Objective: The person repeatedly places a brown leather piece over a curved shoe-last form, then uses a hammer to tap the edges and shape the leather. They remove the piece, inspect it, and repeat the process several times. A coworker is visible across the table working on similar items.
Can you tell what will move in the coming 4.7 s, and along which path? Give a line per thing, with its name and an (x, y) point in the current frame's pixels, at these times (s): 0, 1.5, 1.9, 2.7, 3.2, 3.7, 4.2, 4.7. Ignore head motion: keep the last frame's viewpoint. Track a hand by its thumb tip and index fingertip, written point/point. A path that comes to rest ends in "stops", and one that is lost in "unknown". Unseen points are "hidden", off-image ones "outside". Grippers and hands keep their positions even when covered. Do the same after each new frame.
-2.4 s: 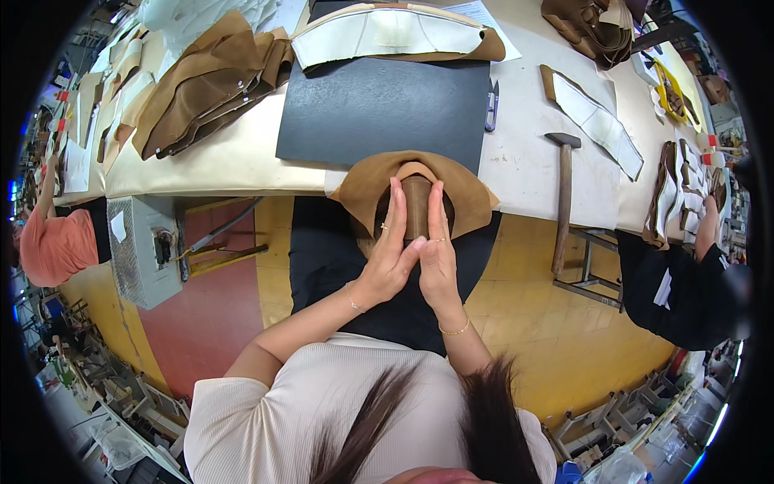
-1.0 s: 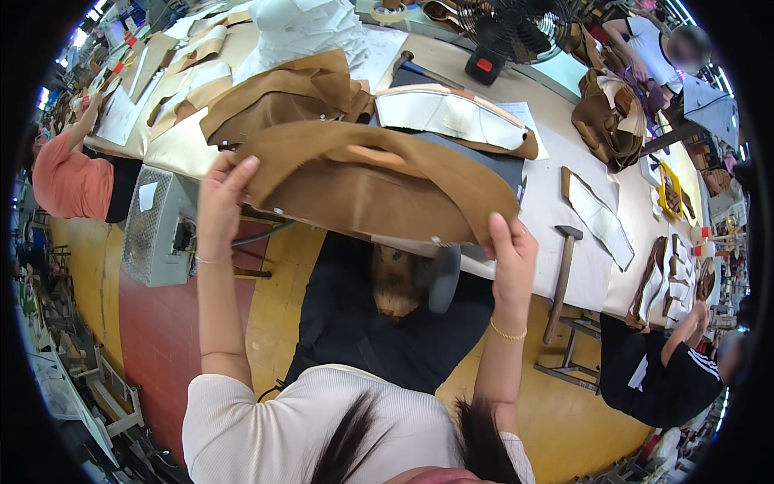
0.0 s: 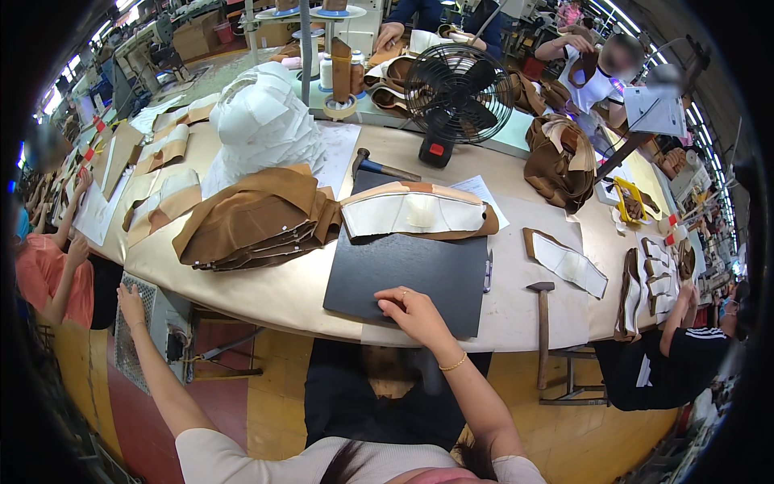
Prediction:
white heel stiffener piece: hidden (128, 281) (266, 272) (272, 72) (270, 69) (264, 97) (355, 155) (467, 213)
white heel stiffener piece: hidden hidden hidden (245, 107) (194, 180) (135, 299) (140, 301) (132, 280)
left hand: (131, 284)/(120, 280) (120, 274)/(121, 268) (232, 218)/(284, 204) (274, 115)/(257, 106) (232, 193)/(214, 179) (128, 304)/(123, 299) (133, 308)/(128, 305) (138, 275)/(114, 268)
right hand: (382, 303)/(378, 296) (381, 302)/(378, 295) (281, 276)/(283, 242) (289, 68)/(294, 74) (288, 66)/(290, 71) (287, 95)/(286, 99) (366, 154)/(362, 146) (461, 208)/(471, 193)

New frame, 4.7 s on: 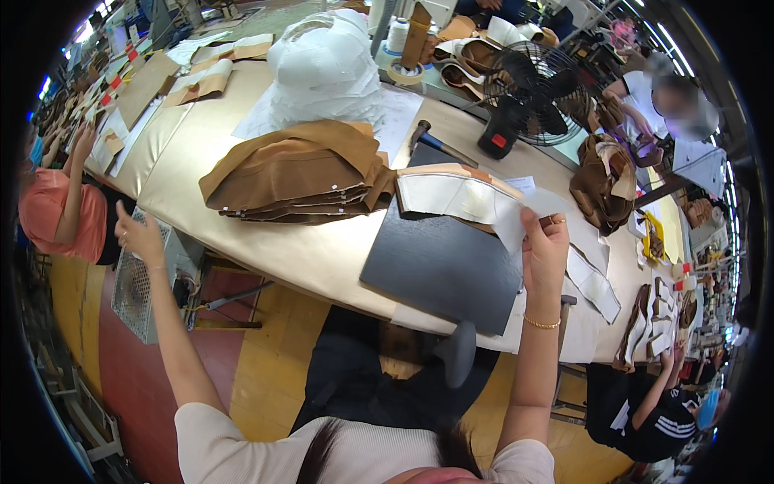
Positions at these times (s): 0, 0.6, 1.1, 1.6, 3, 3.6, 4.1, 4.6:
brown shoe upper with white lining and tan heel: (462, 197) (462, 197) (494, 137) (443, 282) (463, 282) (451, 291) stops
white heel stiffener piece: (532, 215) (553, 285) (551, 315) (506, 335) (452, 333) (455, 330) (454, 332) (454, 322)
white heel stiffener piece: (138, 218) (153, 251) stops
left hand: (144, 211)/(118, 201) (467, 202)/(469, 208) (471, 113)/(470, 99) (439, 297)/(443, 285) (449, 334)/(452, 313) (444, 339)/(446, 324) (469, 340)/(466, 319) (466, 336)/(461, 316)
right hand: (527, 209)/(534, 195) (556, 291)/(563, 278) (550, 316)/(547, 302) (516, 328)/(505, 315) (525, 333)/(520, 329) (490, 332)/(483, 335) (489, 333)/(482, 337) (476, 336)/(478, 332)

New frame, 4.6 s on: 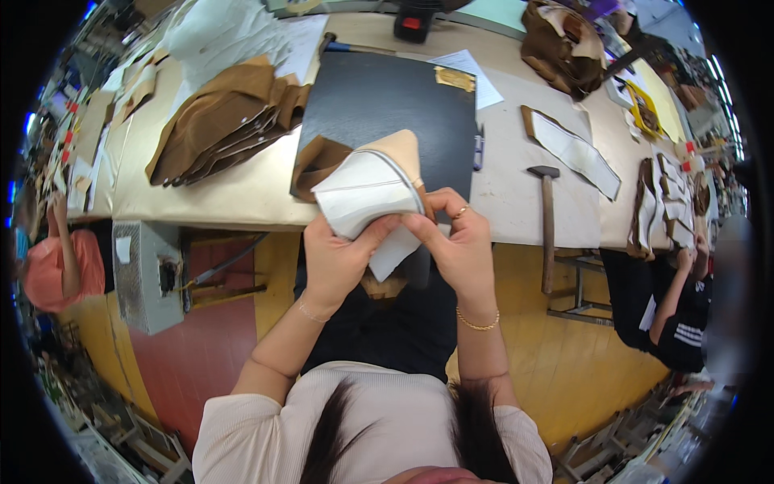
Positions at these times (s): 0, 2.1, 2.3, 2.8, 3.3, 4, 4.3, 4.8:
brown shoe upper with white lining and tan heel: (373, 175) (414, 251) (413, 249) (454, 232) (442, 241) (436, 148) (411, 211) (410, 227)
white heel stiffener piece: (373, 208) (390, 229) (393, 225) (453, 214) (454, 227) hidden hidden hidden
left hand: (391, 220)/(381, 199) (368, 219)/(358, 202) (374, 220)/(364, 205) (417, 189)/(400, 173) (432, 227)/(415, 201) (407, 128)/(412, 112) (377, 249)/(400, 214) (378, 265)/(393, 222)
right hand: (403, 218)/(412, 215) (404, 203)/(434, 210) (407, 202)/(429, 203) (511, 158)/(491, 181) (490, 211)/(506, 201) (509, 164)/(515, 152) (468, 249)/(449, 230) (457, 259)/(439, 238)

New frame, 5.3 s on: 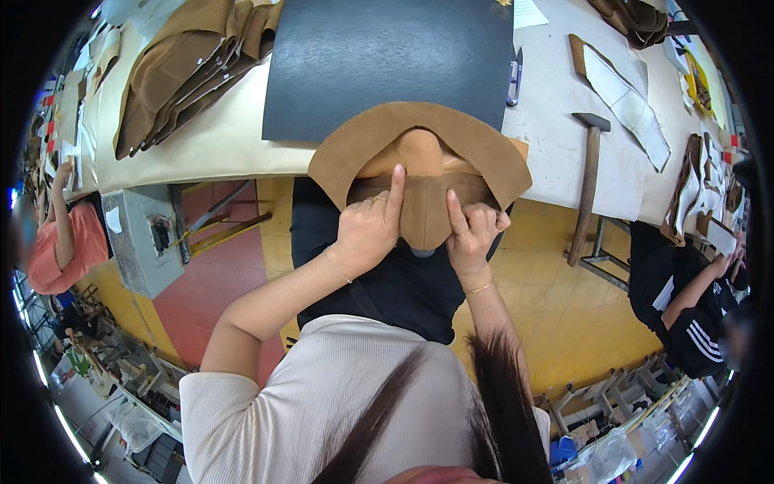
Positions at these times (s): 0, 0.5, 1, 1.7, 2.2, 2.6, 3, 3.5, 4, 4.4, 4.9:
brown shoe upper with white lining and tan heel: (420, 175) (421, 179) (428, 174) (429, 166) stops
wooden-handled hammer: (589, 173) (589, 173) (589, 173) (586, 128) (496, 216) (458, 234) (470, 235) (459, 245) (468, 293) (441, 278) (452, 242)
left hand: (387, 210)/(395, 163) (393, 215)/(390, 167) (435, 213)/(386, 159) (413, 202)/(396, 152) stops
right hand: (458, 212)/(445, 190) (433, 207)/(432, 189) (435, 217)/(434, 197) (585, 139)/(589, 123) (488, 236)/(489, 206) (470, 245)/(458, 218) (485, 254)/(472, 230) (466, 260)/(456, 236) (462, 284)/(455, 266) (457, 289)/(442, 275) (463, 260)/(447, 240)

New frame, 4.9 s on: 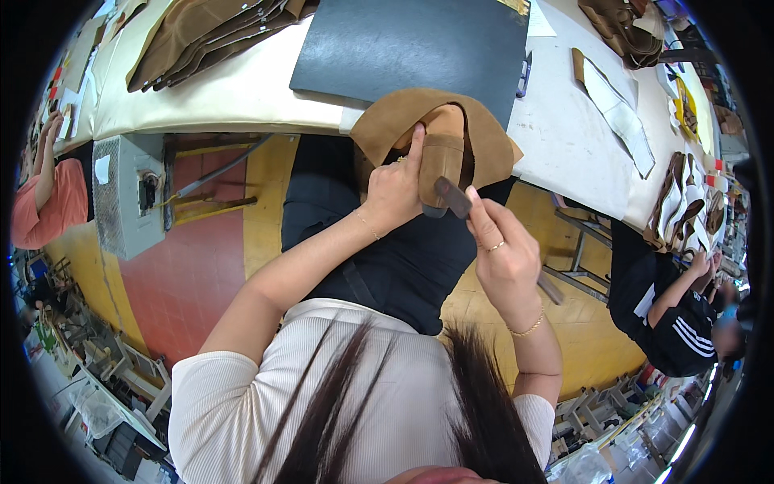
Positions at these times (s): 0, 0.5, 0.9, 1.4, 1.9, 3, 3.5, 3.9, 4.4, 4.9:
brown shoe upper with white lining and tan heel: (441, 143) (443, 142) (442, 158) (439, 147) (442, 144) (442, 144) (440, 146) (441, 145) (441, 152) (429, 121)
wooden-handled hammer: (466, 206) (450, 170) (452, 138) (473, 146) (472, 165) (444, 221) (446, 237) (475, 217) (466, 135) (461, 157)
left hand: (422, 184)/(414, 122) (417, 182)/(416, 123) (417, 184)/(416, 127) (416, 186)/(415, 126) (417, 182)/(414, 123) (421, 187)/(412, 124) (420, 187)/(412, 124) (418, 186)/(413, 125) (422, 183)/(418, 124) (428, 180)/(429, 148)
right hand: (475, 223)/(466, 195) (490, 199)/(457, 158) (492, 169)/(460, 128) (501, 171)/(486, 143) (489, 191)/(477, 158) (463, 243)/(452, 219) (464, 245)/(453, 225) (481, 229)/(482, 193) (490, 176)/(472, 119) (466, 167)/(430, 130)

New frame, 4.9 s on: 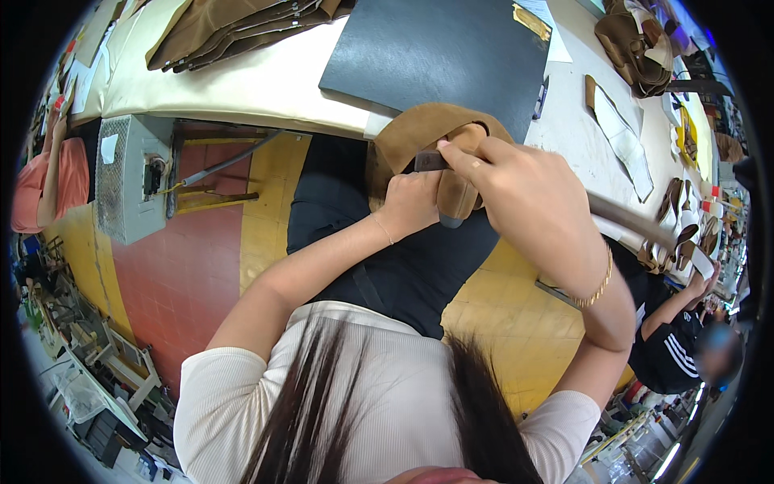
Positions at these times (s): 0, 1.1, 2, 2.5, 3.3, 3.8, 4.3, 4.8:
brown shoe upper with white lining and tan heel: (445, 133) (451, 160) (445, 164) (452, 171) outside outside stops
wooden-handled hammer: (484, 172) (560, 195) (598, 177) (598, 177) (598, 177) (598, 177) (601, 176) (605, 169)
flat brown leather strip with white lining: (620, 136) (620, 136) (620, 136) (620, 136) (620, 136) (624, 138) (653, 119) (476, 71)
left hand: (439, 190)/(443, 159) (429, 217)/(420, 142) (418, 236)/(419, 170) (374, 174)/(381, 167) (181, 40)/(173, 34) (588, 85)/(568, 73) (615, 64)/(610, 33) (347, 34)/outside
right hand: (487, 181)/(457, 144) (555, 207)/(553, 201) (473, 229)/(448, 207) (535, 204)/(523, 200) (408, 21)/(417, 1) (572, 170)/(592, 169) (573, 174)/(590, 173) (588, 167)/(593, 167)

